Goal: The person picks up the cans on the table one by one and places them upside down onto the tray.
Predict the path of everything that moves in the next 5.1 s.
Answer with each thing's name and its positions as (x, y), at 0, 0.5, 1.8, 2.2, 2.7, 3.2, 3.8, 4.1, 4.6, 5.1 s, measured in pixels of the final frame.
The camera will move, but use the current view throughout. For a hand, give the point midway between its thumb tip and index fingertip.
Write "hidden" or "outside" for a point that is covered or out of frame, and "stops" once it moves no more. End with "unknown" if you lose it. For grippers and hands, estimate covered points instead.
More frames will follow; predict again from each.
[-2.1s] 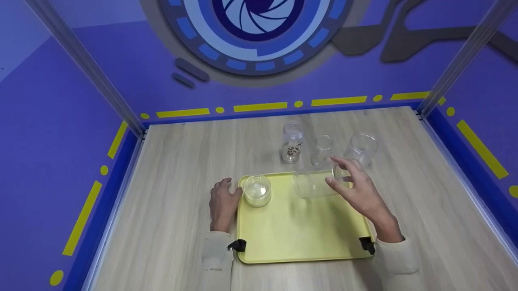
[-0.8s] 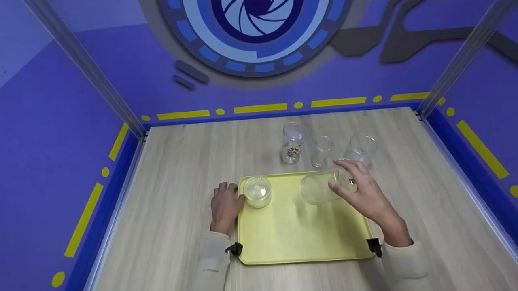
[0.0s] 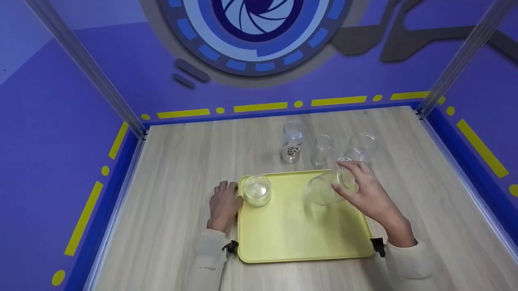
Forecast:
wide clear plastic can: (332, 188) (336, 190) (346, 204) (347, 206) stops
right hand: (338, 177) (339, 180) (342, 190) (343, 193) (343, 195) (342, 197) stops

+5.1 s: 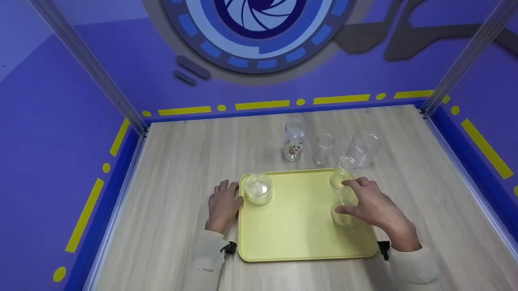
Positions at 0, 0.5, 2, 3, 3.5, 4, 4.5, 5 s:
right hand: (341, 199) (345, 188) (359, 160) (362, 149) (362, 146) (361, 144) stops

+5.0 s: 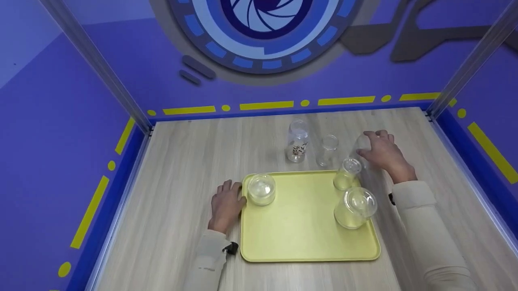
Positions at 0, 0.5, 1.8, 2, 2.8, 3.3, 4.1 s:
right hand: (363, 144) (362, 142) (362, 143) (362, 143) (362, 143) (366, 139) (376, 141)

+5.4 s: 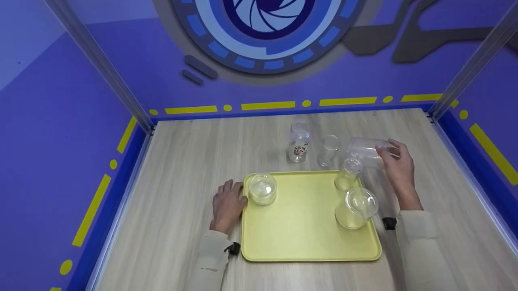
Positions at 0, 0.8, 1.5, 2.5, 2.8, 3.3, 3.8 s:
tall clear plastic can: (370, 153) (371, 148) (371, 144) (362, 149) (358, 151) (351, 153) (346, 157)
right hand: (388, 145) (390, 142) (390, 139) (383, 143) (380, 144) (371, 146) (365, 150)

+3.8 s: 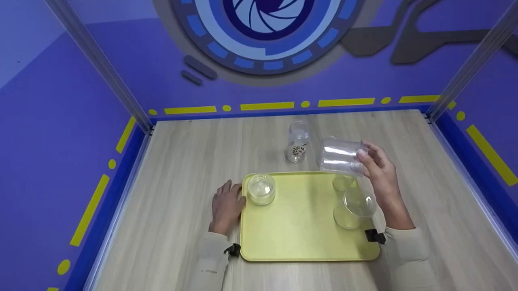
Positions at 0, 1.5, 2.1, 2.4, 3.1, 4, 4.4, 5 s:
tall clear plastic can: (344, 158) (335, 163) (330, 163) (329, 164) (324, 166) (317, 170) (315, 171) (313, 173)
left hand: (246, 193) (245, 181) (256, 172) (263, 172) (283, 169) (299, 168) stops
right hand: (363, 151) (354, 154) (351, 155) (350, 156) (344, 158) (336, 161) (334, 162) (331, 163)

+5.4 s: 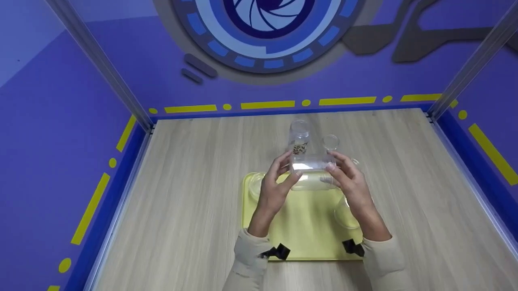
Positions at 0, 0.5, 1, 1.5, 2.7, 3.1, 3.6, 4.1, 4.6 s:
tall clear plastic can: (313, 172) (312, 173) (306, 173) (297, 174) (274, 186) (271, 188) (270, 192) (270, 198) (271, 203)
left hand: (298, 164) (297, 165) (292, 166) (283, 168) (268, 176) (267, 179) (271, 184) (274, 188) (277, 194)
right hand: (331, 162) (330, 163) (330, 164) (339, 162) (360, 159) (363, 159) (368, 160) stops

